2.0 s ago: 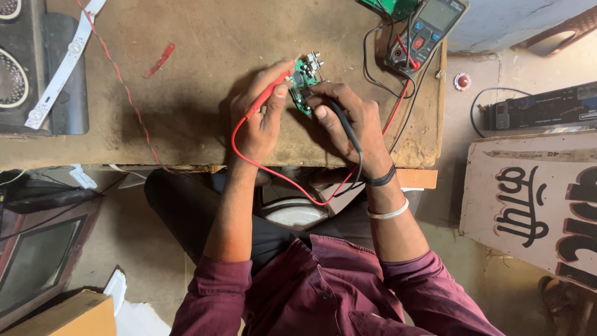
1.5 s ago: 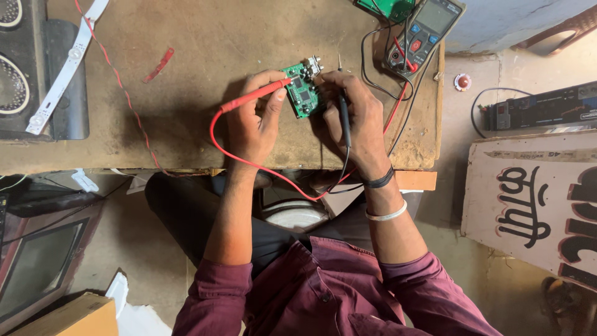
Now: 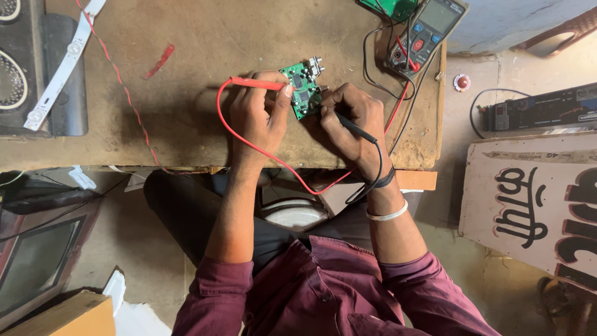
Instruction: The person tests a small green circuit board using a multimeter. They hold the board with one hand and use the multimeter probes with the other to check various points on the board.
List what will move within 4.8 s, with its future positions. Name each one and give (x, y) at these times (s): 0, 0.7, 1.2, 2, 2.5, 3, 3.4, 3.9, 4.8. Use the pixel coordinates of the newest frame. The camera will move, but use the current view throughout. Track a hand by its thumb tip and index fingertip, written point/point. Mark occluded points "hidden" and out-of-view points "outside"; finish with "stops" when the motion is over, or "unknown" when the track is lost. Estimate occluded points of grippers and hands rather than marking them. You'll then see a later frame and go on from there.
red multimeter probe: (260, 84) (259, 87) (258, 89) (272, 97) (264, 97) (263, 96) (263, 96) (259, 89) (259, 85)
left hand: (290, 86)/(285, 82) (288, 86)/(283, 81) (286, 89)/(281, 84) (293, 98)/(286, 94) (291, 100)/(284, 96) (294, 96)/(287, 95) (293, 96)/(289, 93) (288, 89)/(285, 87) (289, 85)/(285, 82)
right hand: (327, 109)/(332, 106) (327, 114)/(330, 108) (327, 116)/(328, 110) (328, 127)/(335, 117) (333, 128)/(337, 118) (331, 126)/(336, 117) (330, 128)/(332, 113) (329, 121)/(330, 113) (329, 113)/(331, 106)

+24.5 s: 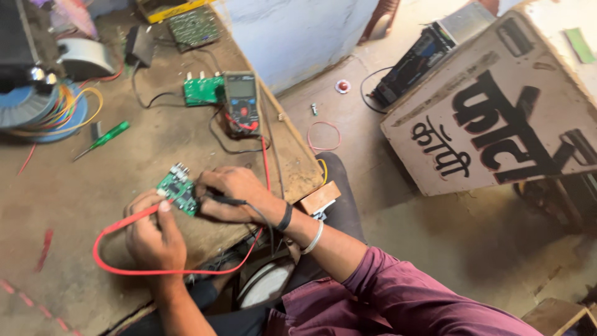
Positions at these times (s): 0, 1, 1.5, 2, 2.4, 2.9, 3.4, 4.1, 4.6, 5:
red multimeter probe: (133, 217) (132, 220) (131, 220) (126, 223) (152, 232) (142, 233) (140, 243) (135, 239) stops
black multimeter probe: (224, 199) (218, 203) (216, 202) (213, 203) (229, 211) (224, 218) (222, 221) (222, 219) (221, 221) (217, 222)
left hand: (163, 202)/(161, 198) (161, 204)/(158, 204) (161, 205)/(156, 204) (157, 209)/(154, 206) (174, 223)/(168, 218) (150, 228)/(146, 218) (153, 236)/(151, 236) (144, 221)/(153, 230) (149, 252)/(144, 241) (158, 241)/(160, 225)
right hand: (202, 207)/(203, 193) (199, 208)/(199, 197) (195, 210)/(196, 197) (195, 209)/(196, 198) (194, 210)/(188, 196) (190, 223)/(186, 211) (190, 226)/(186, 215) (190, 219)/(186, 208) stops

